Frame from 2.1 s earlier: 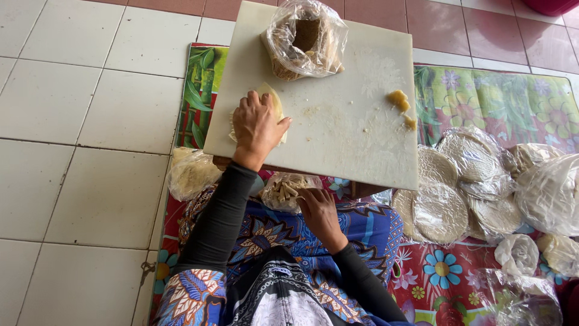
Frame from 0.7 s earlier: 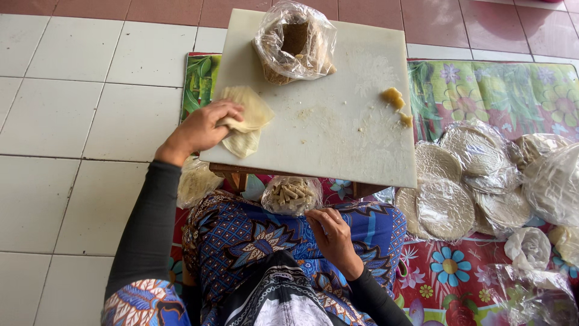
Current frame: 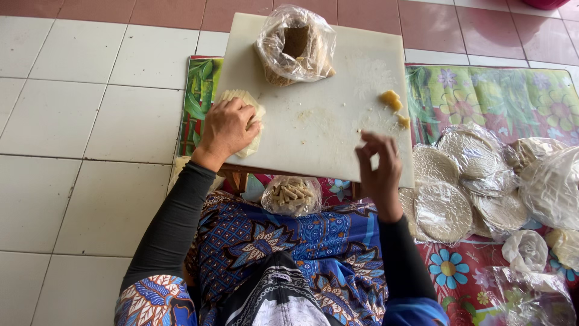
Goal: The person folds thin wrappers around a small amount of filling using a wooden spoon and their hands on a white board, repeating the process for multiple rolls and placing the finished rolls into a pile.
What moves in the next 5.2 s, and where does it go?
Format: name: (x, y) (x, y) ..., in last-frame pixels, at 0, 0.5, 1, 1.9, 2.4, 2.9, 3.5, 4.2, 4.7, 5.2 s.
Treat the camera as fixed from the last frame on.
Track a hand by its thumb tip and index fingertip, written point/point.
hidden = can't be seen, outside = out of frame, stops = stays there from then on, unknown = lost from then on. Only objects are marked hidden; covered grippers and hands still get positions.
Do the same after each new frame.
stack of thin pale wrappers: (244, 107) (239, 106) (233, 114) stops
left hand: (261, 126)/(250, 120) (266, 127)/(251, 114) (250, 113)/(246, 122) (307, 146)/(301, 140) (293, 139)/(286, 132) (288, 138)/(287, 128) (289, 139)/(288, 130) (292, 139)/(287, 124) (290, 138)/(288, 123) (286, 133)/(283, 121)
right hand: (361, 150)/(365, 137) (368, 134)/(370, 128) (372, 133)/(371, 128) (410, 120)/(405, 106) (399, 122)/(392, 106) (326, 125)/(305, 114) (335, 120)/(303, 110) (330, 105)/(313, 101) (301, 54)/(297, 53) (336, 40)/(330, 37)

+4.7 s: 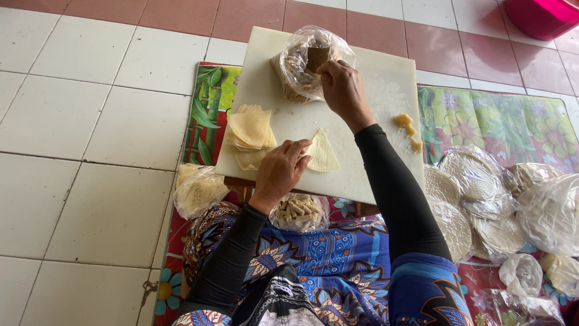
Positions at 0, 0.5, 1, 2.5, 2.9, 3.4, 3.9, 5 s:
small wooden spoon: hidden (335, 62) (350, 101) (334, 64) hidden hidden hidden hidden
left hand: (310, 157)/(309, 141) (307, 151)/(304, 139) (303, 150)/(303, 140) (299, 154)/(302, 141) (304, 151)/(304, 142) (310, 157)/(312, 143) (314, 159)/(317, 143) (314, 165)/(317, 156)
right hand: (325, 72)/(320, 71) (362, 62)/(356, 59) (382, 108)/(378, 102) (350, 67)/(345, 63) (360, 143)/(354, 134) (338, 167)/(333, 161) (326, 165)/(325, 160) (323, 169)/(322, 159)

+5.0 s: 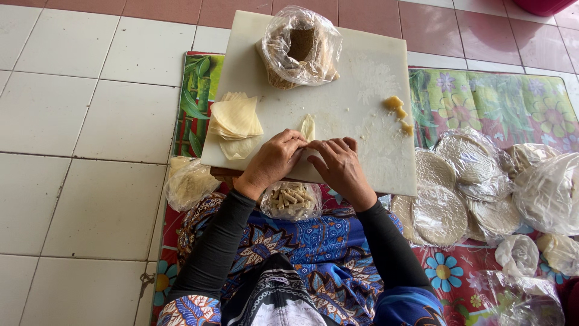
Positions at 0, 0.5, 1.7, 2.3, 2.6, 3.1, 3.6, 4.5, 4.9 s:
left hand: (302, 153)/(305, 144) (300, 144)/(304, 139) (299, 140)/(301, 135) (304, 134)/(300, 131) (303, 137)/(301, 131) (306, 135)/(301, 130) (304, 131)/(300, 127) (305, 127)/(300, 123) (304, 120)/(297, 121)
right hand: (310, 157)/(309, 146) (316, 145)/(313, 141) (309, 144)/(311, 142) (310, 143)/(311, 140) (311, 140)/(311, 139) (310, 139)/(312, 136) (312, 136)/(313, 135) (313, 129)/(310, 126) (311, 126)/(309, 121)

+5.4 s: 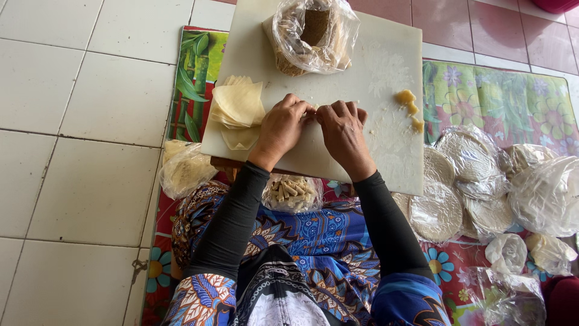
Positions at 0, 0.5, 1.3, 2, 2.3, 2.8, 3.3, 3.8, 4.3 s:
thin triangular wrapper: (313, 109) (312, 132) (311, 120) (311, 119) (317, 126) hidden hidden hidden hidden
thin triangular wrapper: hidden hidden hidden hidden hidden hidden hidden (244, 99) (265, 89)
left hand: (306, 116)/(309, 108) (306, 138)/(310, 130) (293, 118)/(296, 105) (294, 119)/(296, 111) (294, 120)/(297, 111) (217, 112)/(211, 101) (227, 102)/(220, 85) (230, 103)/(227, 89) (273, 96)/(272, 84)
right hand: (321, 118)/(318, 114) (327, 148)/(317, 132) (326, 128)/(314, 115) (311, 121)/(312, 115) (319, 130)/(320, 123) (297, 198)/(296, 190) (316, 205)/(314, 197) (357, 206)/(356, 198) (372, 206)/(372, 198)

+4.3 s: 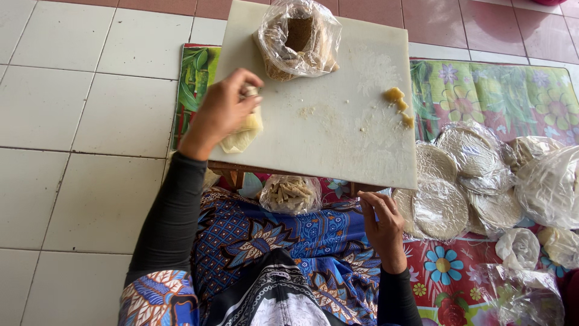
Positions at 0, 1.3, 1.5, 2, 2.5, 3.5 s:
thin triangular wrapper: (251, 93) (311, 130) stops
left hand: (259, 100)/(257, 89) (299, 134)/(294, 134) stops
right hand: (363, 201)/(362, 192) (395, 117)/(388, 102) (390, 122)/(373, 117) (333, 129)/(310, 107) (343, 128)/(317, 111) (343, 140)/(316, 127)

